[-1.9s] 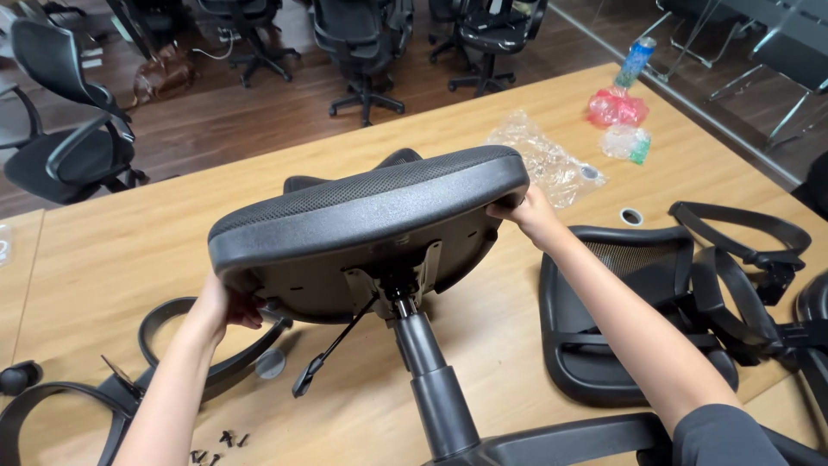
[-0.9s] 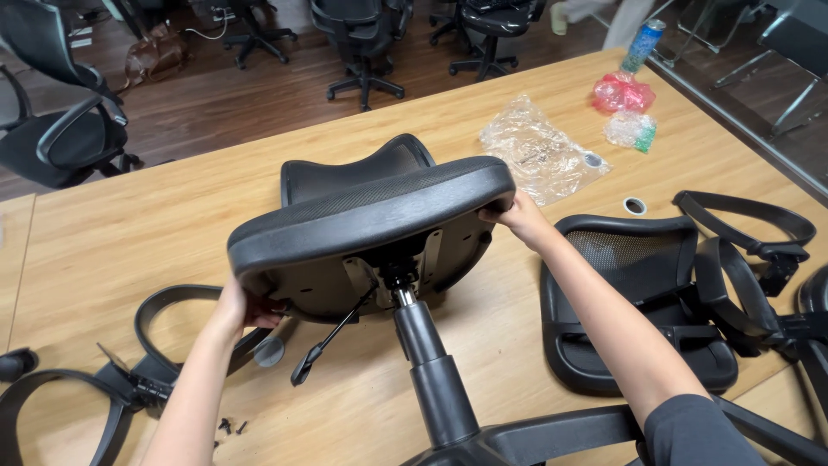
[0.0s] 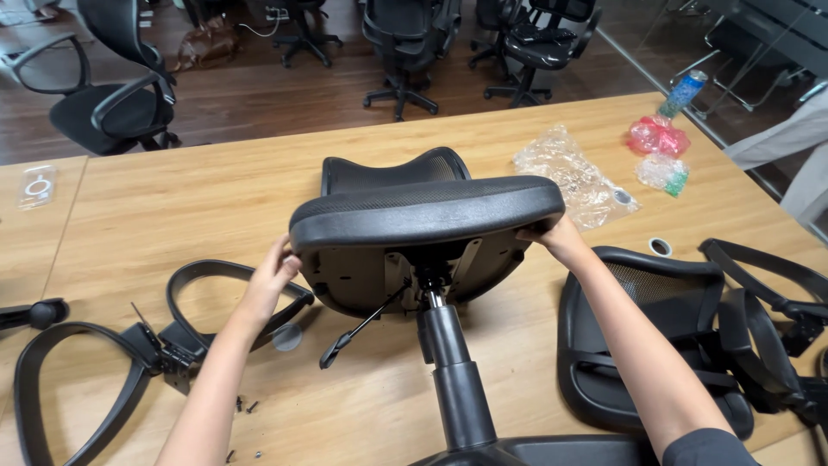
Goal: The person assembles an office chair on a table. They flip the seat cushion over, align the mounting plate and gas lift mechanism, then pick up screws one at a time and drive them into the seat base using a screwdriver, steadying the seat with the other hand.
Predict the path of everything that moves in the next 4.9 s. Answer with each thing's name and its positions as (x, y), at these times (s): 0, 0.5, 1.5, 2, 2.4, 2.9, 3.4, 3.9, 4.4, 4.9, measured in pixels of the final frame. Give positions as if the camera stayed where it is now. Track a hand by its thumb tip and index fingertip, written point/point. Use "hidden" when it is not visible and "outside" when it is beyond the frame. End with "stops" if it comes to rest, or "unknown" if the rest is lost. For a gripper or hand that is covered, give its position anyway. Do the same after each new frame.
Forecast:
black seat cushion: (420, 241) (420, 236) (429, 218) (424, 210) (417, 219) (415, 218) (413, 219) (411, 212) (408, 209) (399, 208)
left hand: (295, 255)/(295, 233) (323, 260)/(306, 209) (380, 212)/(393, 174) (374, 193)/(387, 163) (370, 212)/(388, 169) (374, 219)/(390, 164) (378, 221)/(427, 163) (377, 214)/(401, 155) (382, 206)/(411, 149) (369, 204)/(397, 150)
right hand: (517, 237)/(520, 210) (517, 233)/(519, 212) (528, 207)/(535, 162) (530, 200)/(540, 150) (516, 210)/(525, 168) (505, 214)/(522, 165) (502, 214)/(521, 167) (520, 219)/(542, 193) outside (209, 440)/(219, 422)

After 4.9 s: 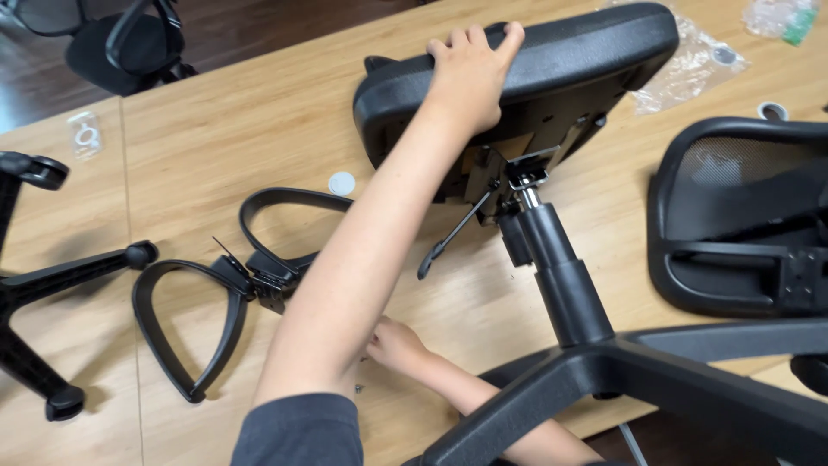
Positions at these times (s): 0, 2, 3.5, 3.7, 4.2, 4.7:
black seat cushion: (515, 96) (530, 109) (505, 97) (505, 93) (503, 89) (503, 86)
left hand: (479, 97)/(513, 24) (507, 102)/(516, 67) (479, 78)/(492, 24) (480, 68)/(492, 21) (480, 61)/(488, 8) (480, 58)/(487, 9)

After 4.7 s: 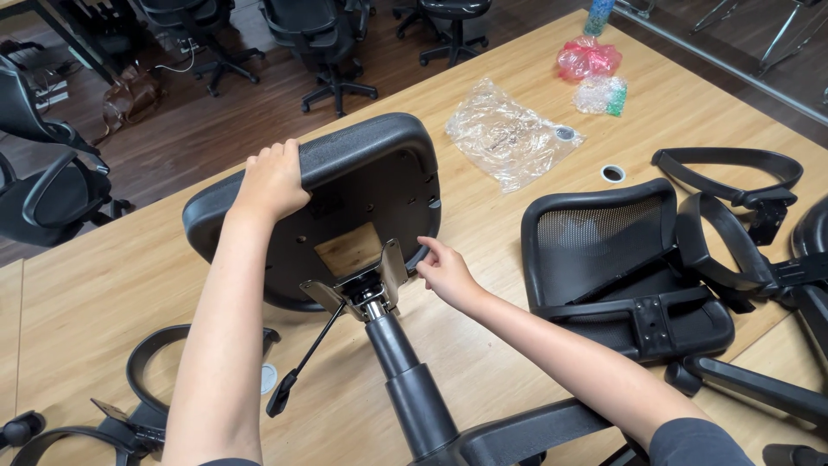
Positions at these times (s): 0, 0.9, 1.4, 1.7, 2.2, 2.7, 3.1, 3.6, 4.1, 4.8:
black seat cushion: (326, 207) (327, 227) (333, 238) (314, 233) (314, 212) outside outside outside outside outside
wheeled chair base with gas lift and backrest: (406, 375) (406, 375) (406, 375) (406, 375) (406, 375) (406, 375) (406, 375) (406, 375) (406, 375) (394, 353)
left hand: (295, 190)/(293, 150) (305, 204)/(307, 166) (255, 265)/(218, 210) (252, 263)/(222, 230) (286, 215)/(243, 176) outside unknown
right hand: (420, 265)/(418, 238) (362, 139)/(371, 149) (387, 147)/(395, 157) (382, 146)/(381, 153) (383, 160)/(383, 165) (204, 358)/(207, 339) outside outside outside (395, 444)/(403, 433)

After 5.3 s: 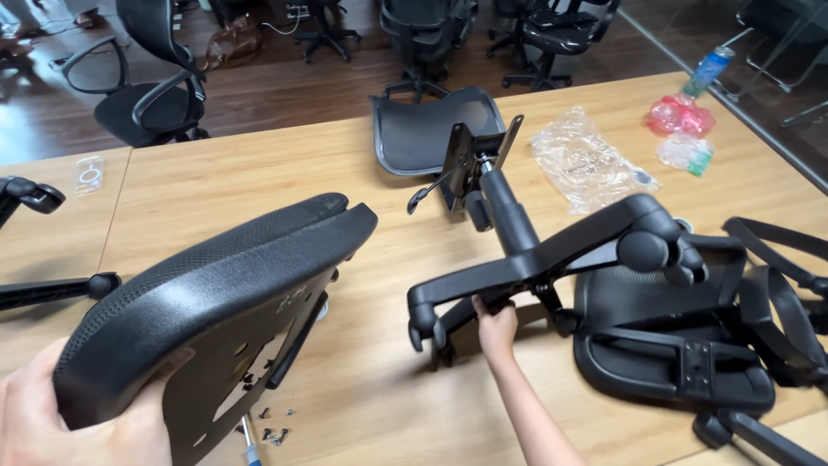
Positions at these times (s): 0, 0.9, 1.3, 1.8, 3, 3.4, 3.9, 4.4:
black seat cushion: (220, 324) (271, 366) (247, 400) (220, 417) (390, 439) (392, 442) stops
wheeled chair base with gas lift and backrest: (510, 217) (511, 192) (513, 179) stops
left hand: (179, 355)/(122, 339) (230, 429)/(162, 399) (145, 442)/(80, 425) outside (303, 379)/(297, 380) (285, 412)/(276, 402) outside outside
right hand: (475, 297)/(487, 301) (481, 271)/(497, 275) (393, 330)/(405, 285) (358, 345)/(347, 328) (482, 375)/(481, 381) (497, 380)/(496, 375) (503, 401)/(507, 398) (499, 412)/(511, 402)

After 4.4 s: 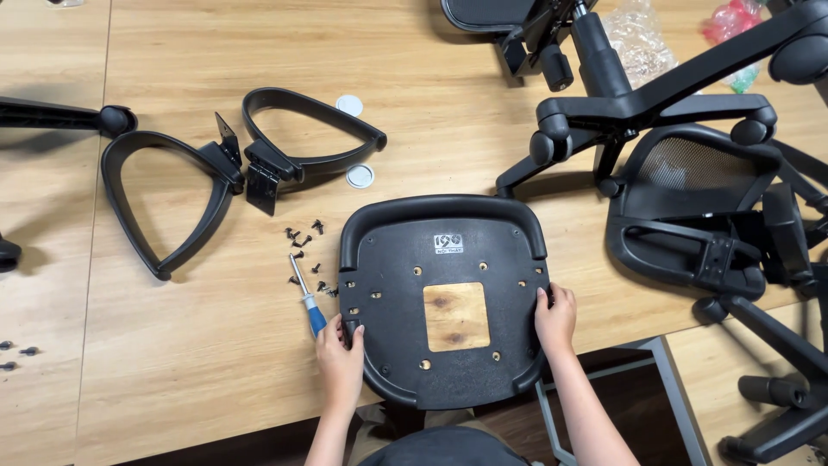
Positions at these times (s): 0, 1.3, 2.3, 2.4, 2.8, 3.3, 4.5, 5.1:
black seat cushion: (446, 303) (449, 304) (444, 302) (444, 305) (447, 306) (454, 316) (463, 309) (463, 309)
blue-handled screwdriver: (308, 299) (308, 299) (308, 299) (308, 299) (308, 299) (308, 299) (298, 268) (460, 283)
left hand: (360, 327)/(340, 314) (360, 326)/(340, 314) (358, 328)/(337, 315) (358, 327)/(337, 315) (359, 327)/(339, 321) (371, 348)/(351, 341) (324, 295)/(321, 299) (336, 268)/(336, 260)
right hand: (540, 289)/(550, 283) (547, 287)/(551, 281) (548, 287)/(551, 280) (548, 289)/(552, 281) (549, 289)/(556, 283) (547, 290)/(544, 292) (312, 286)/(317, 288) (463, 297)/(457, 293)

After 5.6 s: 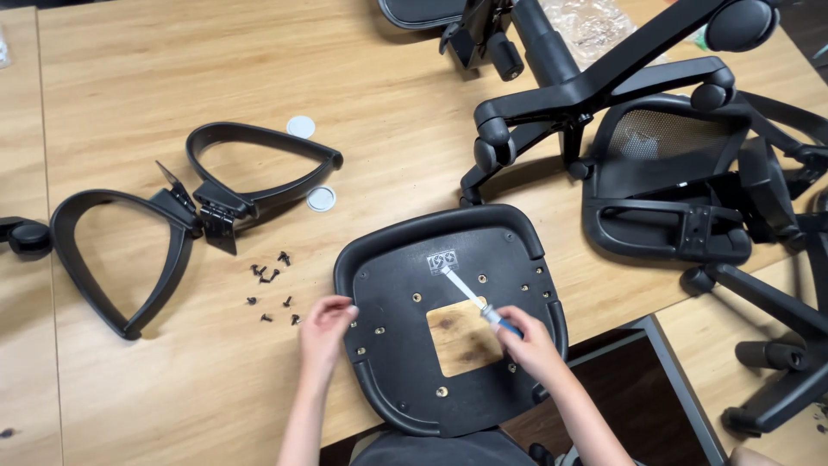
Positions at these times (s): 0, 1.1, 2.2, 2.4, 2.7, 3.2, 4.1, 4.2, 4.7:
blue-handled screwdriver: (486, 311) (485, 347) (549, 284) (551, 270) (549, 223) (541, 220) (529, 219) stops
left hand: (351, 308)/(346, 301) (418, 329)/(420, 325) (474, 284)/(473, 274) (477, 291)/(462, 271) (455, 323)/(441, 294) (451, 326)/(438, 298) (477, 331)/(458, 279) (479, 347)/(458, 282) (478, 351)/(458, 281)
right hand: (493, 326)/(487, 321) (502, 364)/(494, 349) (580, 287)/(582, 274) (576, 266)/(582, 254) (556, 216)/(568, 206) (545, 209)/(556, 200) (531, 214)/(535, 196) (529, 211)/(538, 195) (530, 212)/(542, 194)

